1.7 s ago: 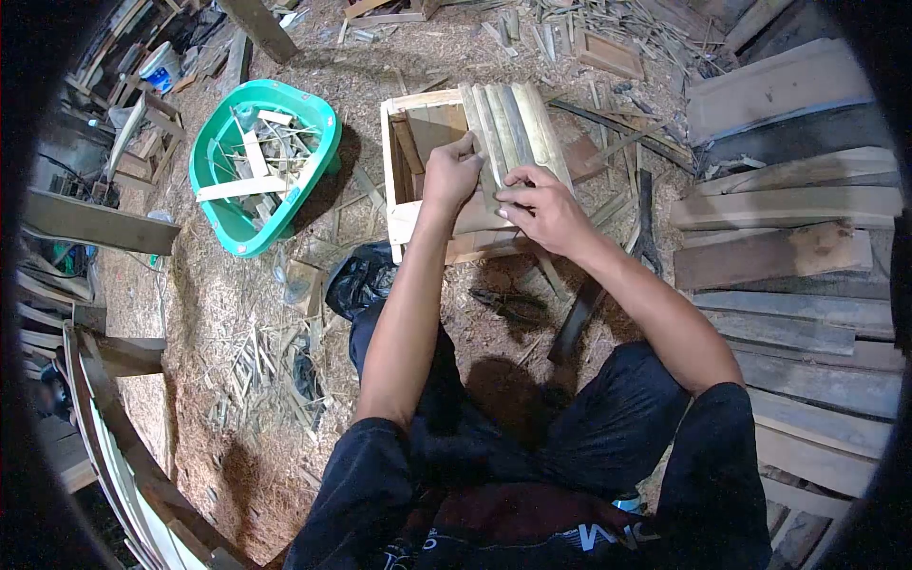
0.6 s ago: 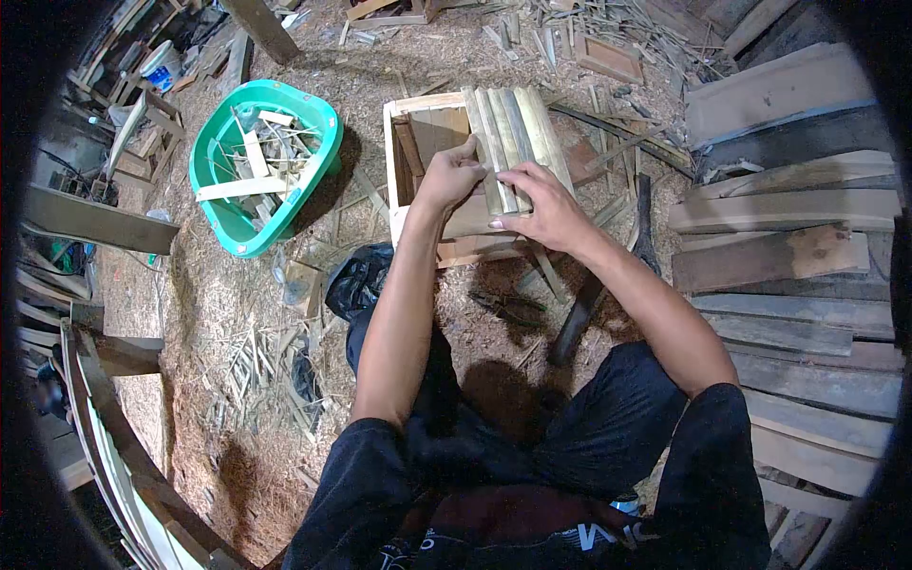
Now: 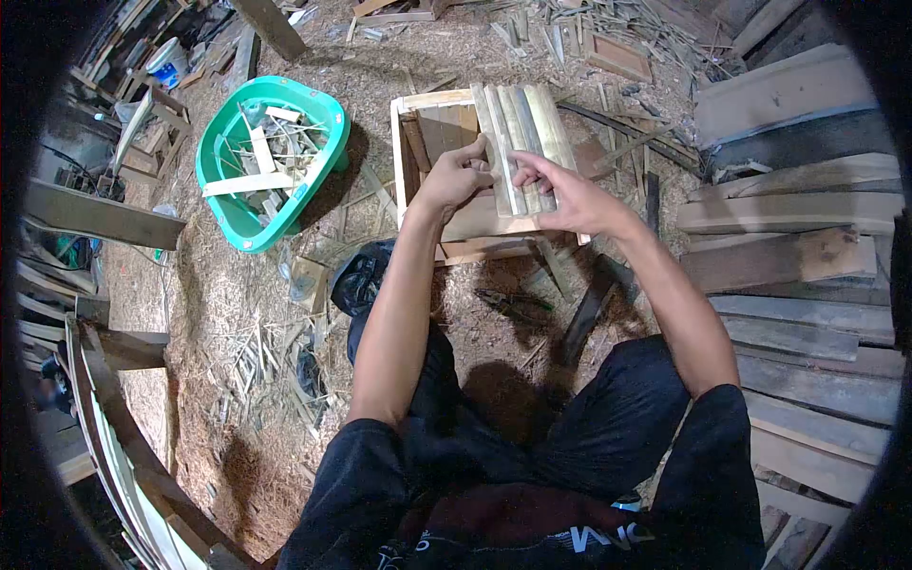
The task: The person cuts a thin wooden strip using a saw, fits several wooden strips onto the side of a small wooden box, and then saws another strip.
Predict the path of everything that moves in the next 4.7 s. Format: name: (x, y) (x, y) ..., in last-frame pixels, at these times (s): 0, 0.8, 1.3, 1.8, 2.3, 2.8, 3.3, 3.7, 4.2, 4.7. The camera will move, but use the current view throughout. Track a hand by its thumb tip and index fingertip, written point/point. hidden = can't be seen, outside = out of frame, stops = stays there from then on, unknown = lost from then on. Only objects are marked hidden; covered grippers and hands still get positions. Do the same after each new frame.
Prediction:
thin wooden strip: (490, 148) (491, 147) (489, 146) (495, 105) (626, 248) (611, 247) (669, 173) hidden hidden hidden
hand saw with dark handle: hidden hidden hidden hidden (626, 277) (620, 275) (666, 265) hidden hidden hidden
left hand: (497, 178)/(483, 141) (497, 178)/(483, 140) (493, 173)/(480, 139) (500, 162)/(487, 111) (621, 293)/(616, 289) (597, 286)/(600, 277) (653, 227)/(659, 230) unknown
right hand: (537, 221)/(514, 158) (522, 156)/(521, 144) (521, 154)/(521, 148) (588, 153)/(587, 147) (627, 287)/(633, 282) (633, 289)/(644, 258) (691, 211)/(680, 209) unknown

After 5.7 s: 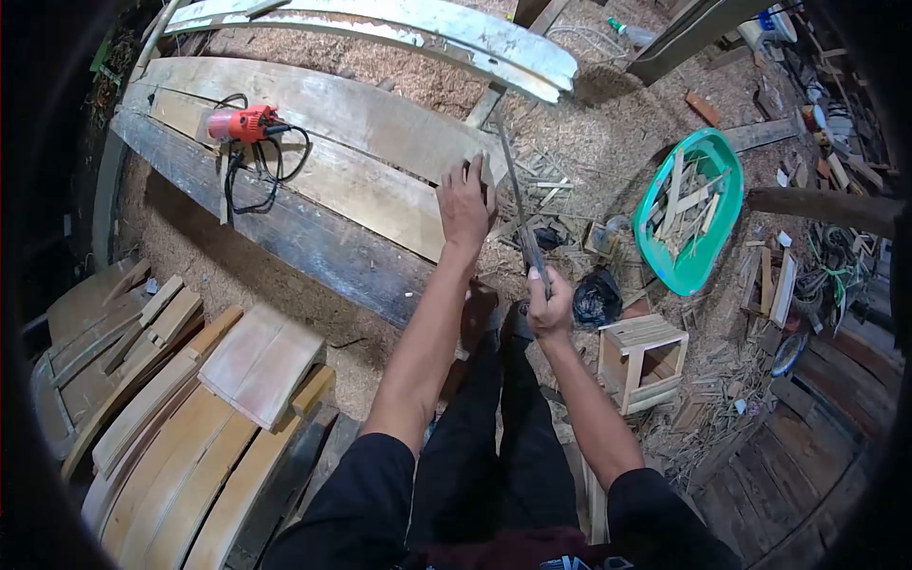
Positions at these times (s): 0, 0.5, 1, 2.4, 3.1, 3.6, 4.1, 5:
hand saw with dark handle: (520, 214) (510, 205) stops
right hand: (532, 272)/(534, 289) (531, 256)/(534, 271) (528, 250)/(533, 268) (532, 258)/(542, 280) (533, 255)/(540, 274) (527, 241)/(533, 259) (533, 239)/(542, 260) (531, 248)/(537, 268)

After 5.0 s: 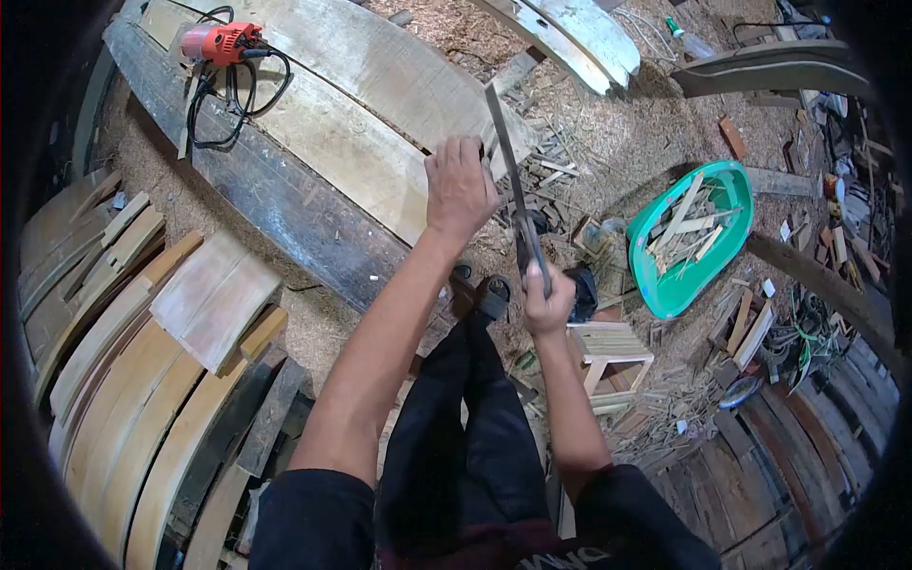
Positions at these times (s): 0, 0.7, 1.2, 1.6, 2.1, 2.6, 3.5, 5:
thin wooden strip: (487, 154) (493, 158) (492, 158) (493, 157) (495, 152) (496, 158) (511, 142) (512, 140)
hand saw with dark handle: (519, 197) (515, 175) (521, 205) (523, 208) (521, 138) (540, 195) (532, 192) (534, 164)
left hand: (485, 161)/(479, 144) (469, 130)/(441, 98) (473, 131)/(442, 95) (471, 126)/(440, 92) (472, 131)/(440, 97) (495, 162)/(485, 129) (493, 116)/(454, 85) (494, 116)/(457, 83)
right hand: (530, 262)/(529, 283) (515, 232)/(514, 251) (526, 269)/(524, 290) (531, 268)/(531, 291) (532, 203)/(530, 228) (519, 267)/(529, 276) (528, 253)/(530, 266) (541, 229)/(538, 241)

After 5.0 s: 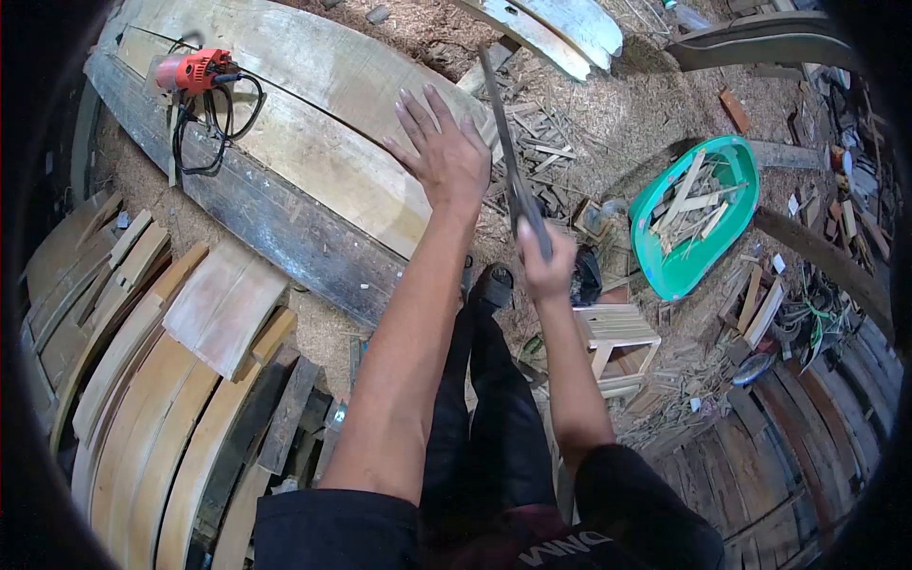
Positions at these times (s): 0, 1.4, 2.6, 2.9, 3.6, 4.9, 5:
hand saw with dark handle: (512, 162) (520, 206) (506, 144) (516, 177) (521, 198) (511, 181) (519, 214)
right hand: (522, 231)/(521, 242) (531, 280)/(525, 294) (521, 196)/(519, 223) (535, 242)/(530, 266) (532, 264)/(528, 283) (530, 252)/(523, 276) (535, 274)/(526, 294)

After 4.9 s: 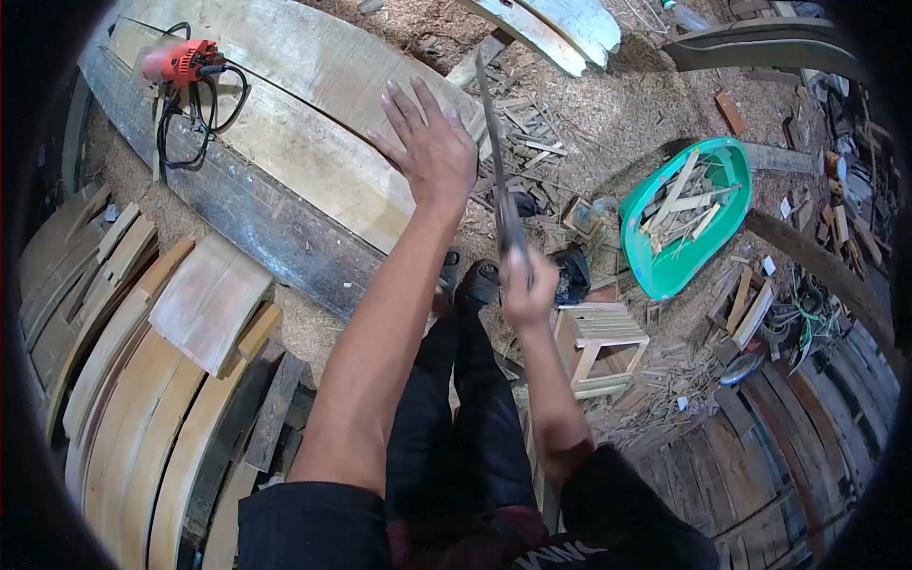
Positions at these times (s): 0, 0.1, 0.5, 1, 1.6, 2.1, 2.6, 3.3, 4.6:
hand saw with dark handle: (500, 180) (508, 213) (509, 198) (490, 127) (508, 193) (493, 132) (508, 200) (504, 199) (496, 164)
right hand: (517, 253)/(510, 277) (523, 276)/(513, 296) (515, 267)/(511, 281) (509, 195)/(508, 219) (529, 266)/(519, 290) (508, 191)/(505, 215) (520, 256)/(514, 279) (519, 284)/(511, 304) (510, 233)/(504, 251)

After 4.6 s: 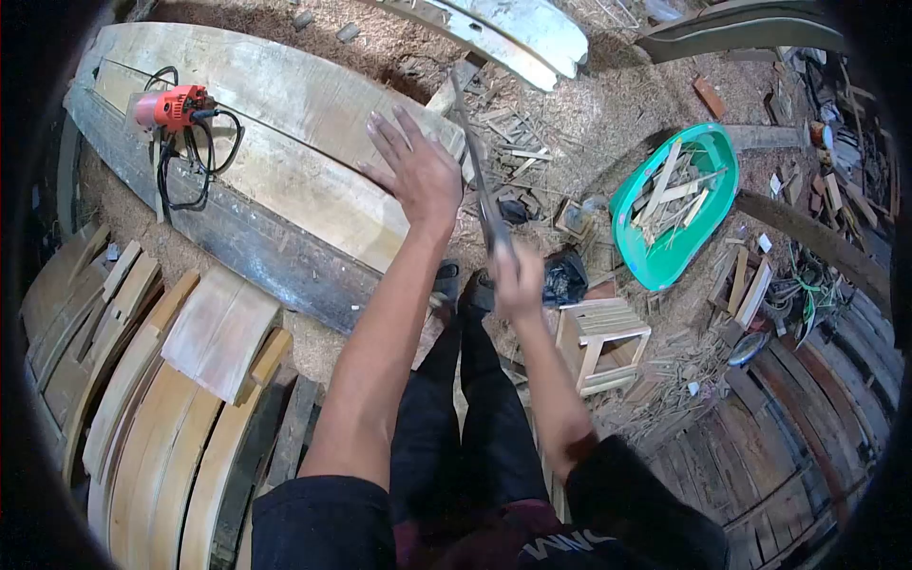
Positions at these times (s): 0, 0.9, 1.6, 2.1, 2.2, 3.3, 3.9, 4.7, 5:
thin wooden strip: (459, 151) (454, 164) (373, 147) (374, 145) (373, 144) (373, 144) (366, 132) (373, 133) (371, 126)
hand saw with dark handle: (480, 185) (543, 228) (496, 233) (478, 221) (477, 218) (477, 214) (474, 213) (478, 225) (480, 217)
left hand: (436, 139)/(396, 109) (456, 176)/(449, 155) (428, 199)/(442, 171) (434, 209)/(453, 175) (434, 211)/(453, 175) (428, 182)/(424, 147) (409, 118)/(376, 92) (393, 107)/(342, 95) (387, 104)/(335, 96)
right hand: (498, 248)/(495, 264) (546, 294)/(544, 311) (503, 300)/(505, 308) (496, 287)/(501, 297) (493, 282)/(500, 295) (499, 277)/(505, 299) (493, 278)/(499, 297) (497, 298)/(501, 315) (499, 288)/(504, 307)

